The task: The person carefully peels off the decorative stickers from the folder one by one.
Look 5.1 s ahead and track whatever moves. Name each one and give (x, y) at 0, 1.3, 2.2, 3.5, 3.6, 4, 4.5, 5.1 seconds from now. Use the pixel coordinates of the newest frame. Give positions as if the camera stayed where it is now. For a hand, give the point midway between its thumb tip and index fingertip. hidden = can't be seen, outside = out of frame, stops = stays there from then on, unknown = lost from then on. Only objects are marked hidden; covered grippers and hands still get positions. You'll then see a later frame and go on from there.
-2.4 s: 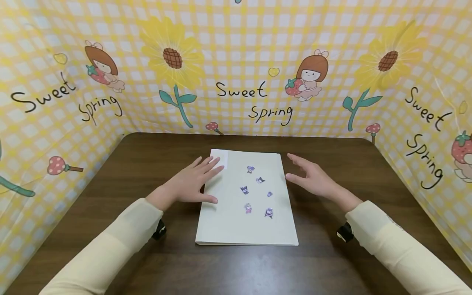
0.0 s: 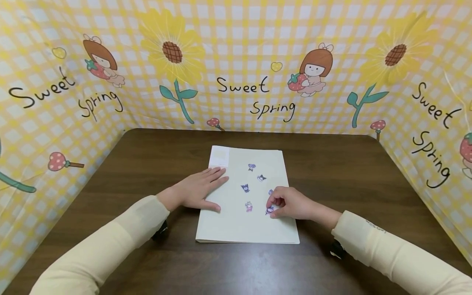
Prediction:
large purple cartoon sticker: (269, 211) (269, 210) (270, 211) (271, 210) (271, 210) (272, 212) (273, 209) (278, 201)
right hand: (260, 211) (259, 211) (263, 210) (267, 208) (267, 208) (267, 207) (267, 207) (271, 197)

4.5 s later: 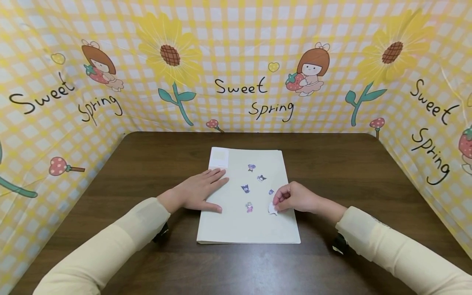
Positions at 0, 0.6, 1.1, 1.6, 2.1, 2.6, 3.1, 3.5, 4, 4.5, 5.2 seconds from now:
large purple cartoon sticker: (273, 209) (278, 200) (289, 184) (296, 166) (301, 156) (299, 152) stops
right hand: (266, 207) (271, 197) (280, 181) (288, 163) (292, 154) (291, 150) (292, 149) (292, 151) (291, 151) (292, 150) (280, 162)

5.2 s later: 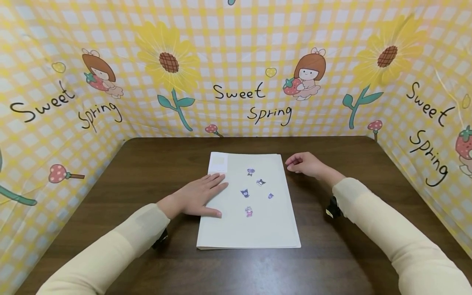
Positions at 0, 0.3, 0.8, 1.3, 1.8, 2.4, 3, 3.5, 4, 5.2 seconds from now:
small purple sticker: (271, 196) (271, 196) (271, 196) (270, 196) (270, 196) (269, 196) (269, 196) (269, 194) (272, 191) (298, 166)
right hand: (279, 166) (273, 172) (263, 190) (261, 196) (262, 197) (261, 196) (262, 195) (263, 193) (264, 190) (290, 166)

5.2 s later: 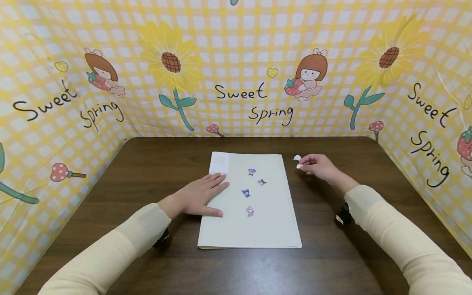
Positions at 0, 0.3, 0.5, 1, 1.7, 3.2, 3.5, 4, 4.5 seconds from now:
small purple sticker: (299, 166) (310, 161) (313, 159) (313, 155) (308, 158) stops
right hand: (291, 166) (300, 160) (304, 158) (304, 155) (300, 157) (300, 157) (300, 157) (298, 157) (289, 161)

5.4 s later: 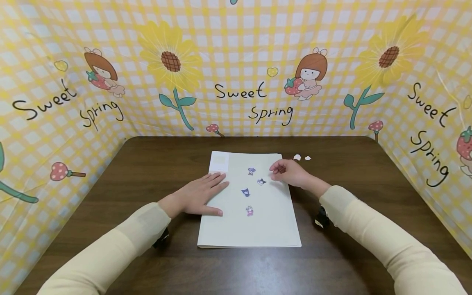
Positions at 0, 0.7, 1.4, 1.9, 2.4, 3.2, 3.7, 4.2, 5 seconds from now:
right hand: (263, 174) (252, 180) stops

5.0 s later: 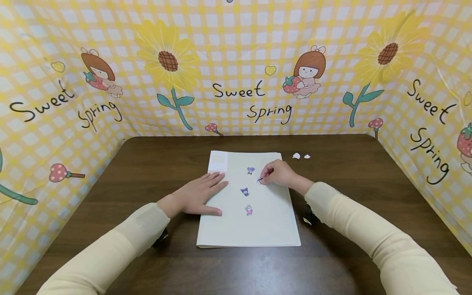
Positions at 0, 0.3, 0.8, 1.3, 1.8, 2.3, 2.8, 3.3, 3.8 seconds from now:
purple and white cartoon sticker: (261, 180) (261, 180) (262, 176) (263, 178) (265, 175) (273, 170) (287, 163) (304, 155) (314, 153)
right hand: (253, 180) (254, 178) (256, 175) (257, 176) (260, 175) (267, 170) (280, 161) (296, 154) (306, 151)

